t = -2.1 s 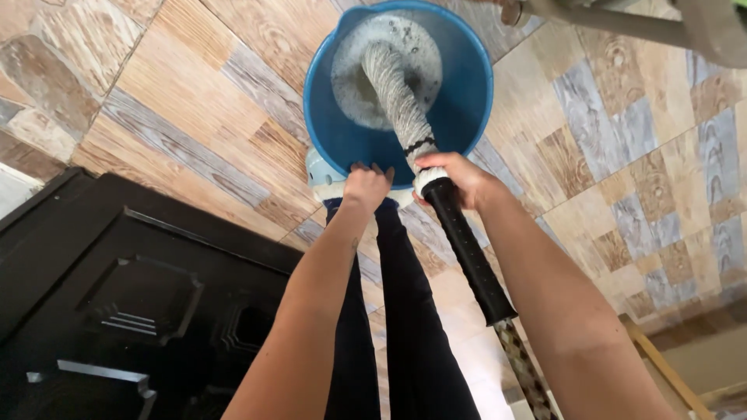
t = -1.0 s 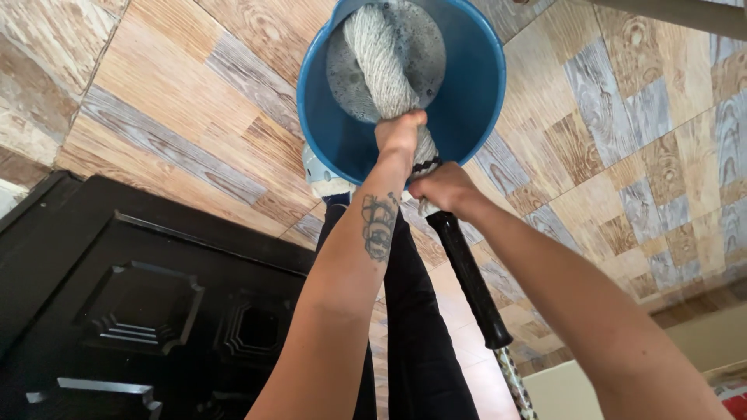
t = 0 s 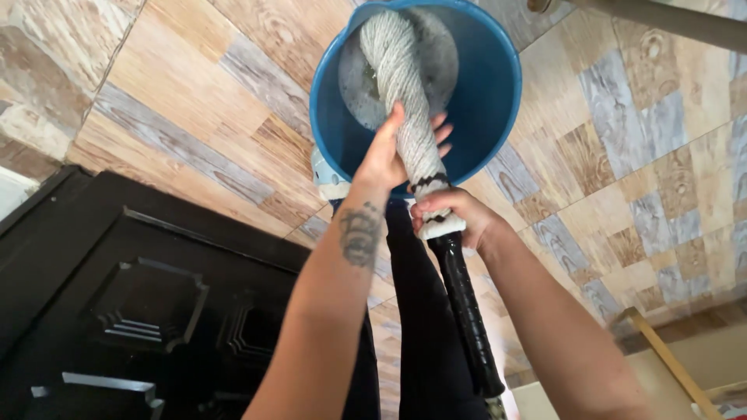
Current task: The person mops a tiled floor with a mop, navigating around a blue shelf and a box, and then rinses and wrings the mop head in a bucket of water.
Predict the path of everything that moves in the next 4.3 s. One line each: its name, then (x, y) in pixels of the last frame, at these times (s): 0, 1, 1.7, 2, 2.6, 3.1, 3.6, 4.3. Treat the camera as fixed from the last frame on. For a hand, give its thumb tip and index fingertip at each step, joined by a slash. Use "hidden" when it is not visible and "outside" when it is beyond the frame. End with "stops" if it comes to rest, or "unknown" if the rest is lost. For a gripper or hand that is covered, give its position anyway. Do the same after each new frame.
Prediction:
white string mop with black grip: (432, 198) (425, 204) (426, 218) (429, 217) (426, 217) (432, 218) (428, 226) (425, 232)
left hand: (398, 104)/(429, 111) (425, 118)/(416, 123) (423, 101)/(426, 103) (430, 97)/(428, 97) (422, 106)/(397, 111) (400, 76)/(399, 90) (419, 80)/(420, 84) (417, 102)/(411, 112)
right hand: (422, 204)/(410, 195) (404, 186)/(419, 162) (396, 174)/(396, 177) (400, 169)/(406, 169) (384, 165)/(431, 155) (397, 143)/(401, 133) (391, 145)/(390, 147) (384, 151)/(420, 146)

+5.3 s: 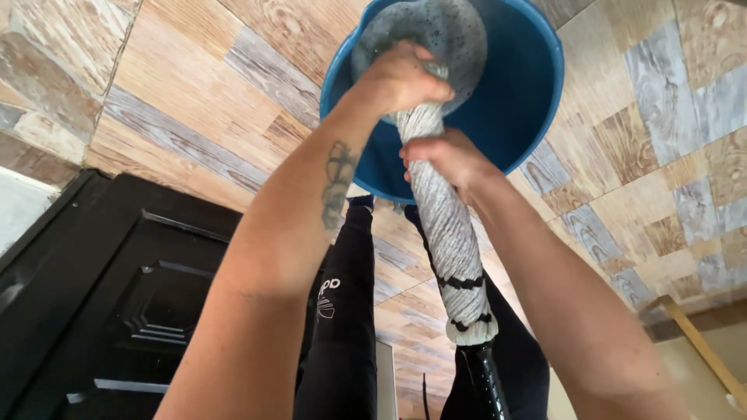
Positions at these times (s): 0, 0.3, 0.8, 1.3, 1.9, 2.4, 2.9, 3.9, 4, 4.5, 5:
white string mop with black grip: (459, 274) (461, 275) (448, 271) (446, 276) (467, 286) (463, 287) (467, 283) (466, 287) (469, 287) (482, 285) (483, 285)
left hand: (447, 95)/(425, 60) (440, 99)/(427, 85) (462, 103)/(431, 91) (428, 78)/(429, 88) (455, 53)/(433, 92) (447, 51)/(436, 93) (450, 68)/(448, 89) (453, 100)/(453, 96) (457, 103)/(452, 100) (429, 90)/(450, 46) (460, 88)/(467, 66)
right hand: (405, 151)/(405, 156) (405, 152)/(418, 153) (408, 144)/(441, 125) (453, 79)/(438, 72) (453, 57)/(445, 75) (450, 61)/(441, 81) (452, 86)/(419, 109) (404, 132)/(421, 133) (405, 136)/(426, 134) (426, 154)/(411, 144) (426, 150)/(428, 155)

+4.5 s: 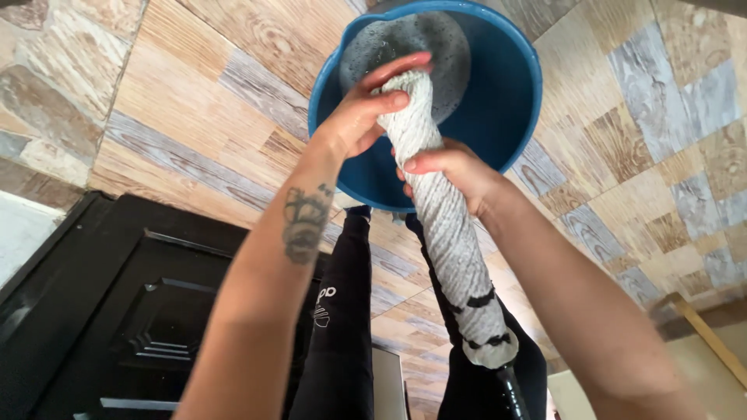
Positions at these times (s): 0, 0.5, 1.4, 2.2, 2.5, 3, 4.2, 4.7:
white string mop with black grip: (470, 289) (473, 289) (459, 267) (445, 244) (439, 245) (443, 235) (454, 229) (458, 225)
left hand: (407, 102)/(426, 59) (440, 97)/(447, 76) (377, 89)/(408, 78) (432, 96)/(430, 101) (434, 94)/(421, 99) (411, 131)/(434, 97) (427, 143)/(450, 145) (466, 159)/(453, 153)
right hand: (409, 164)/(397, 154) (411, 159)/(415, 163) (413, 190)/(406, 190) (405, 157)/(421, 158) (411, 222)/(438, 188) (442, 229)/(411, 220) (441, 253)/(433, 235) (440, 249)/(439, 245)

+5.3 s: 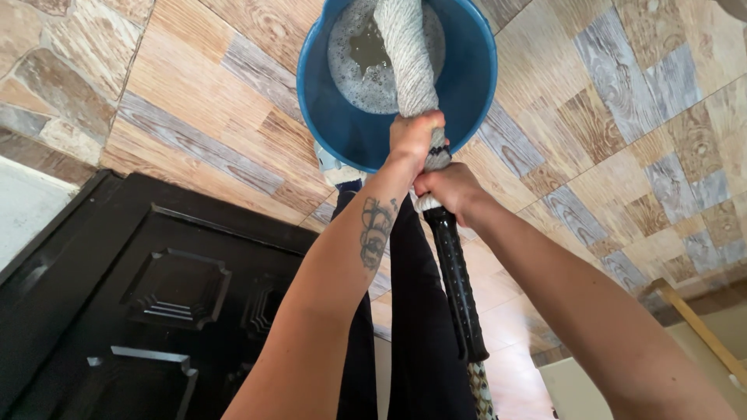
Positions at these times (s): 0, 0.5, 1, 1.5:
white string mop with black grip: (434, 175) (436, 184) (455, 180) (471, 201)
left hand: (441, 116)/(431, 115) (442, 125)/(442, 126) (470, 150)/(444, 153) (452, 229)/(451, 182)
right hand: (416, 190)/(417, 190) (422, 199)/(420, 199) (447, 233)/(461, 190) (500, 283)/(510, 250)

